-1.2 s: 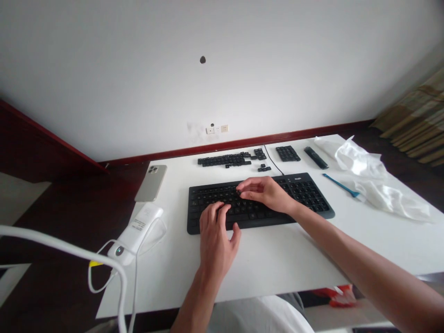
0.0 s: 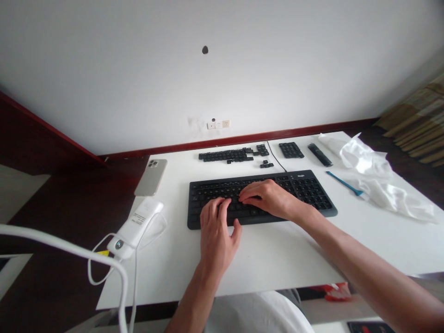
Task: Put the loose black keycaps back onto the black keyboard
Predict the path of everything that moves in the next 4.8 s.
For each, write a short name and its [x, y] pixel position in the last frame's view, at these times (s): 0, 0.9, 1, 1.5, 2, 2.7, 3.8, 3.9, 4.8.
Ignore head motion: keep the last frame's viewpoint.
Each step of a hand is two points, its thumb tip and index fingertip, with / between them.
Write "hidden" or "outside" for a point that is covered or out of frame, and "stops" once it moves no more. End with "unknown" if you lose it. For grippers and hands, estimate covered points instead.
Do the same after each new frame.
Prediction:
left hand: [232, 219]/[232, 201] [244, 226]/[245, 202] [245, 225]/[245, 201] [245, 225]/[244, 199] [245, 225]/[245, 200] [243, 226]/[243, 202] [230, 225]/[227, 203] [228, 225]/[226, 204] [226, 182]/[224, 175]
right hand: [243, 201]/[239, 207] [243, 201]/[235, 193] [244, 201]/[235, 194] [247, 195]/[243, 194] [262, 150]/[273, 181] [262, 163]/[278, 178] [252, 174]/[271, 183] stops

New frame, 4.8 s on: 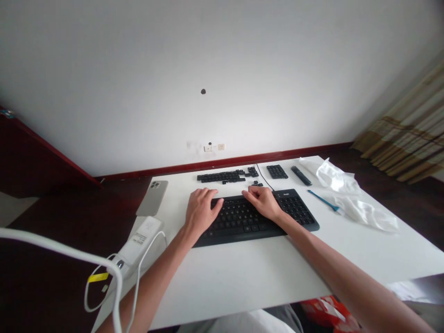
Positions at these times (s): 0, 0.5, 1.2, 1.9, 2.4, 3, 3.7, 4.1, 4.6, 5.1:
small black keycap: [224, 182] [224, 182] [226, 189] [241, 191] [247, 194] [241, 208] [239, 218] [239, 218] [239, 218] [241, 211]
left hand: [222, 200]/[220, 194] [202, 192]/[203, 190] [201, 192]/[203, 190] [201, 193]/[203, 190] [201, 192]/[203, 190] [201, 193]/[204, 191] [201, 194]/[204, 191] [201, 194]/[204, 191] [201, 194]/[205, 191] [213, 200]/[216, 195]
right hand: [243, 192]/[258, 200] [234, 185]/[228, 179] [228, 190]/[223, 187] [243, 188]/[240, 187] [246, 197]/[246, 194] [243, 210]/[239, 206] [242, 218]/[237, 220] [241, 218]/[238, 219] [241, 217]/[238, 221] [240, 209]/[243, 209]

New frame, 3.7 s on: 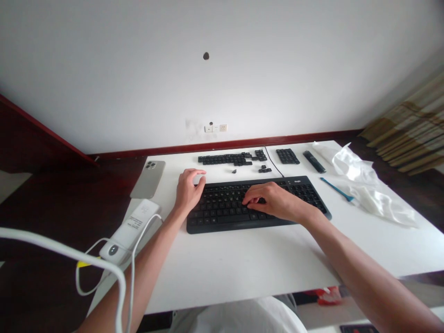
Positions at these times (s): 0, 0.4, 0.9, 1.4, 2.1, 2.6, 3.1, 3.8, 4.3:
left hand: [202, 177]/[206, 174] [202, 177]/[206, 174] [203, 177]/[207, 174] [217, 184]/[220, 179] [245, 220]/[252, 205] [244, 218]/[251, 205] [240, 210]/[246, 200] [206, 177]/[208, 174] [205, 178]/[208, 174]
right hand: [249, 206]/[243, 207] [248, 205]/[245, 206] [247, 204]/[244, 207] [248, 195]/[251, 196] [278, 156]/[281, 180] [287, 154]/[291, 179] [259, 159]/[271, 179] [243, 204]/[242, 198] [233, 174]/[232, 169]

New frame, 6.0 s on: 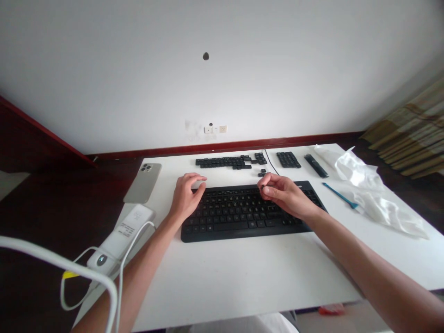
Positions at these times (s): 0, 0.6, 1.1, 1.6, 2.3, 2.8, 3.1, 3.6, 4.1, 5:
small black keycap: [262, 190] [270, 194] [254, 203] [252, 202] [252, 202] [253, 210] [254, 211] [254, 212] [254, 212] [260, 204]
left hand: [203, 183]/[207, 181] [203, 183]/[207, 181] [203, 183]/[207, 182] [204, 184]/[207, 182] [204, 184]/[207, 182] [204, 184]/[207, 182] [204, 184]/[208, 183] [204, 184]/[208, 182] [205, 185]/[209, 182] [249, 228]/[258, 209]
right hand: [263, 189]/[264, 188] [275, 189]/[266, 196] [251, 206]/[255, 201] [253, 204]/[249, 201] [255, 202]/[252, 201] [256, 210]/[251, 208] [258, 210]/[253, 213] [257, 211]/[252, 213] [256, 211]/[253, 214] [264, 201]/[261, 201]

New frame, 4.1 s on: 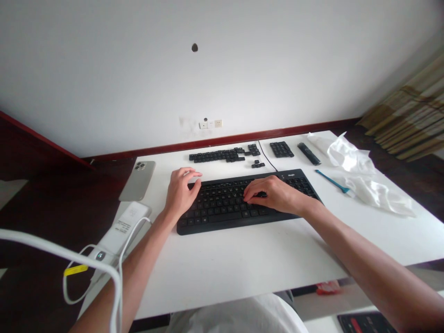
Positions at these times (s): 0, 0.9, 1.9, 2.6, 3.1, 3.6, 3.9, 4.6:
small black keycap: [246, 202] [251, 193] [246, 198] [248, 199] [249, 200] [248, 200] stops
left hand: [198, 179]/[202, 176] [243, 218]/[250, 199] [240, 215]/[246, 197] [241, 216]/[249, 200] [241, 216]/[249, 200] [241, 216]/[249, 199] [241, 216]/[246, 197] [241, 216]/[244, 196]
right hand: [248, 201]/[246, 204] [255, 191]/[253, 191] [252, 200]/[247, 199] stops

